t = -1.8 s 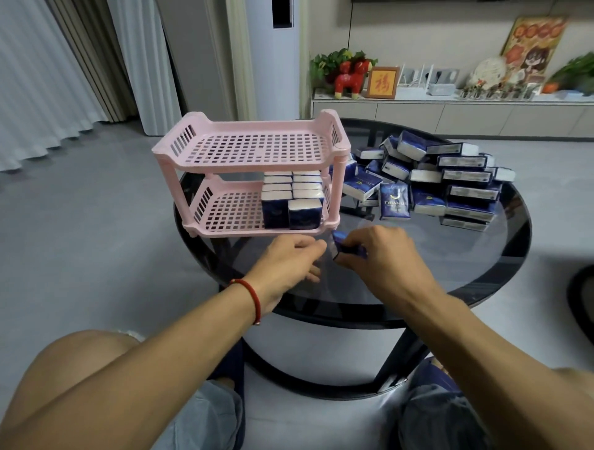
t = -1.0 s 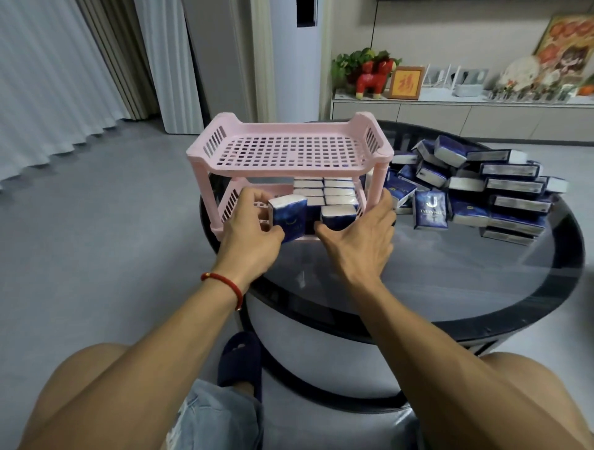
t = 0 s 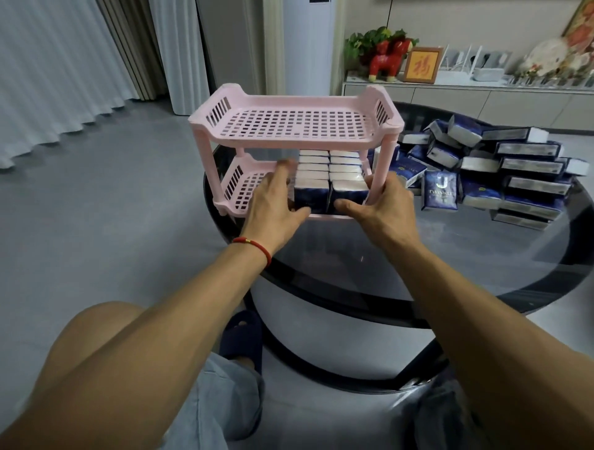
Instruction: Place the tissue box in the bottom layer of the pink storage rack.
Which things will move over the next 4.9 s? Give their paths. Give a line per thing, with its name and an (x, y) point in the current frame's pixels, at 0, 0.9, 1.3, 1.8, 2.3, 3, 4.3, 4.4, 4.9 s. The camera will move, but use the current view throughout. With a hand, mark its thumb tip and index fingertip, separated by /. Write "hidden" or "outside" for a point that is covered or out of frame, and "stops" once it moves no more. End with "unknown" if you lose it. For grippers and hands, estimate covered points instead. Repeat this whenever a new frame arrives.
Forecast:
blue tissue pack: (440, 190) (440, 190) (439, 189) (400, 234) (405, 234) (407, 230) (376, 229) (371, 227) (277, 177)
blue tissue pack: (529, 208) (529, 208) (529, 208) (529, 208) (523, 204) (472, 198) (381, 247) (376, 247) (284, 194)
left hand: (308, 209)/(295, 167) (309, 216)/(294, 170) (315, 213)/(330, 198) (403, 223)/(411, 228) (406, 225)/(406, 222) (411, 221)/(410, 215) (375, 264)/(375, 219) (372, 262)/(370, 216) (282, 206)/(274, 165)
right hand: (331, 200)/(365, 182) (367, 215)/(377, 180) (427, 225)/(425, 209) (402, 246)/(398, 235) (539, 208)/(557, 181) (488, 212)/(488, 200) (384, 251)/(382, 216) (378, 251)/(377, 214) (366, 183)/(381, 177)

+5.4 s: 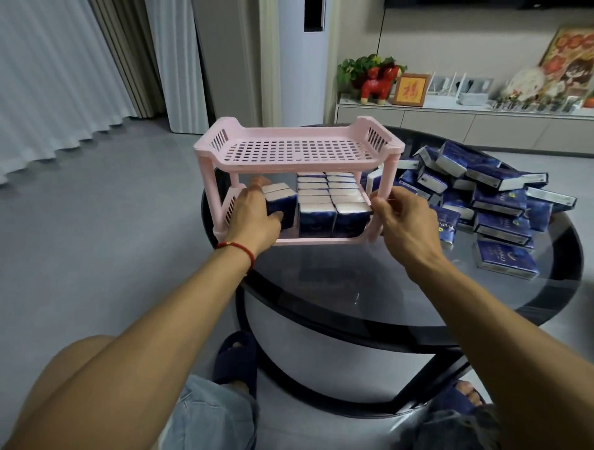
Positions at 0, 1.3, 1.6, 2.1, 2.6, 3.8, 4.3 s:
blue tissue pack: (282, 209) (288, 197) stops
blue tissue pack: (445, 224) (445, 224) (445, 224) (443, 221) (431, 238) (404, 260) (356, 258)
blue tissue pack: (506, 257) (506, 257) (506, 257) (506, 257) hidden (415, 265) (354, 275)
left hand: (279, 211)/(270, 184) (291, 204)/(275, 186) (282, 212)/(271, 203) (285, 234)/(284, 231) (378, 261)/(385, 243) (418, 266)/(407, 254) (352, 292)/(343, 253)
right hand: (375, 195)/(371, 199) (373, 200)/(370, 200) (375, 201)/(372, 205) (405, 226)/(406, 204) (444, 224)/(429, 232) (401, 303)/(409, 232) (361, 283)/(357, 240)

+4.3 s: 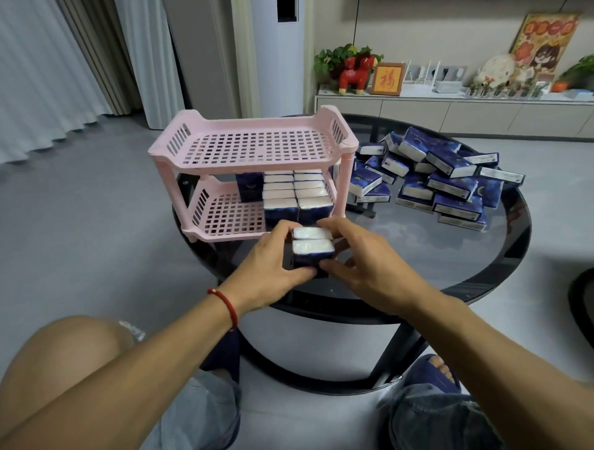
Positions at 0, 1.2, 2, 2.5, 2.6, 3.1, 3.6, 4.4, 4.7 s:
blue tissue pack: (312, 238) (233, 190) (253, 182) (255, 180) stops
blue tissue pack: (314, 254) (239, 206) (253, 198) (254, 195) stops
blue tissue pack: (458, 208) (458, 208) (458, 208) (458, 208) (458, 208) (458, 208) (455, 204) (423, 241) (393, 233)
left hand: (315, 271)/(306, 235) (241, 215)/(224, 185) (251, 205)/(257, 189) (257, 206)/(254, 185) (256, 208)/(254, 186) (251, 212)/(252, 195) (249, 227)/(250, 209) (416, 248)/(401, 214) (389, 250)/(373, 232)
right hand: (322, 261)/(317, 222) (342, 184)/(339, 198) (346, 188)/(343, 200) (340, 192)/(340, 202) (340, 192)/(340, 202) (339, 193)/(340, 193) (432, 214)/(451, 200) (434, 222)/(412, 232) (475, 230)/(484, 213)

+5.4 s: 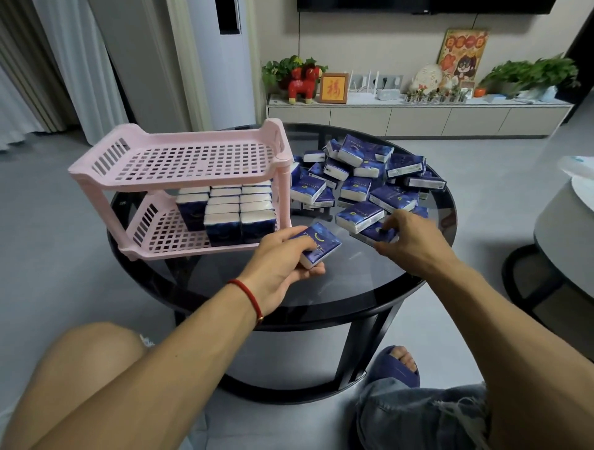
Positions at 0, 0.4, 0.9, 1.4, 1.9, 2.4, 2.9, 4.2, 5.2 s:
blue tissue pack: (317, 243) (309, 244) (266, 250) (244, 251) (213, 242) (172, 212) (187, 207) stops
blue tissue pack: (380, 232) (376, 231) (287, 257) (251, 269) (225, 262) (186, 230) (193, 226) (193, 225) (190, 212)
blue tissue pack: (360, 216) (360, 216) (360, 216) (360, 216) (360, 216) (360, 216) (360, 216) (337, 226) (238, 265)
left hand: (312, 248)/(322, 240) (307, 252)/(314, 234) (282, 268)/(276, 238) (248, 290)/(242, 252) (228, 275)/(219, 238) (188, 240)/(166, 207) (195, 233)/(185, 204) (195, 238)/(184, 207) (197, 245)/(193, 234)
right hand: (374, 246)/(385, 230) (387, 244)/(376, 213) (297, 261)/(288, 210) (248, 279)/(252, 241) (227, 265)/(236, 229) (271, 212)/(284, 203) (279, 203)/(287, 208) (349, 215)/(342, 222) (223, 302)/(228, 235)

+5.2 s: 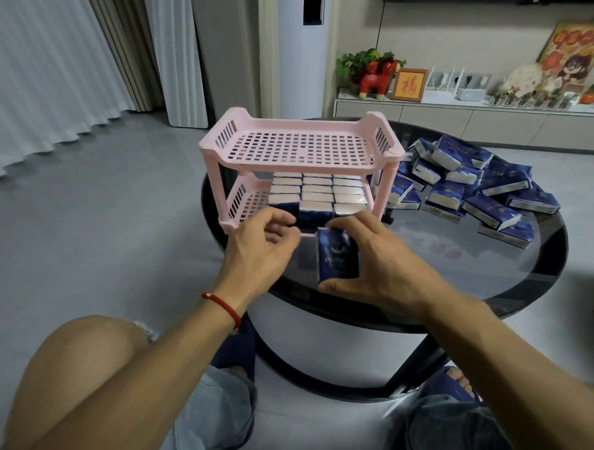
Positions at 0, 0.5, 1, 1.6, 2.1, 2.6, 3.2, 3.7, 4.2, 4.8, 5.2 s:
blue tissue pack: (337, 254) (275, 212) (286, 215) stops
blue tissue pack: (492, 212) (492, 212) (492, 212) (492, 212) (488, 208) (480, 248) (429, 244) (411, 248) (373, 244) (312, 218) (249, 177)
blue tissue pack: (510, 232) (510, 232) (510, 232) (510, 232) hidden hidden (488, 232) (452, 244) (386, 255) (303, 242) (249, 201)
left hand: (295, 229)/(292, 217) (268, 220)/(265, 191) (275, 220)/(276, 188) (276, 234)/(281, 193) (401, 270)/(420, 245) (468, 245)/(442, 203) (424, 244)/(410, 227) (401, 243)/(405, 223) (390, 271)/(375, 226) (231, 202)/(210, 193) (224, 186)/(230, 189)
right hand: (319, 287)/(326, 224) (319, 242)/(316, 193) (327, 250)/(322, 200) (350, 248)/(340, 221) (486, 231)/(492, 208) (492, 221)/(478, 241) (495, 245)/(499, 230) (460, 264)/(457, 221) (389, 262)/(390, 221) (310, 250)/(313, 218) (252, 205)/(257, 173)

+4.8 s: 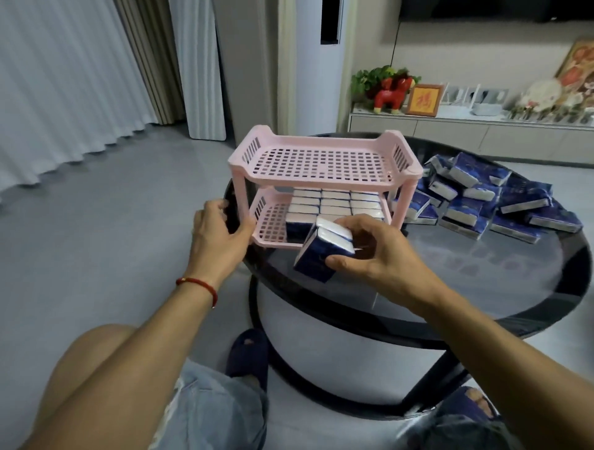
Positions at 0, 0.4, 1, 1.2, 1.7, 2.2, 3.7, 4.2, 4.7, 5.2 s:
blue tissue pack: (332, 232) (272, 192) (272, 191) (272, 188) hidden hidden hidden hidden hidden hidden
blue tissue pack: (323, 254) (270, 214) (274, 207) (275, 203) (267, 203) (271, 198) (283, 199) stops
blue tissue pack: (464, 211) (464, 211) (464, 211) (464, 211) hidden hidden (468, 215) (410, 268) (394, 264) (356, 257)
blue tissue pack: hidden hidden hidden hidden hidden hidden hidden (489, 207) (486, 206) (384, 260)
left hand: (254, 214)/(234, 206) (248, 200)/(253, 202) (245, 193)/(252, 207) (245, 194)/(252, 206) (244, 193)/(250, 206) (245, 195)/(250, 204) (296, 269)/(290, 247) (408, 279)/(406, 252) (392, 278)/(390, 258) (360, 276)/(363, 249)
right hand: (329, 263)/(332, 232) (275, 218)/(281, 188) (280, 201)/(281, 174) (280, 198)/(280, 182) (279, 197)/(276, 195) (270, 197)/(270, 186) (464, 228)/(472, 214) (425, 247)/(414, 255) (491, 222)/(492, 197) (385, 270)/(393, 246)

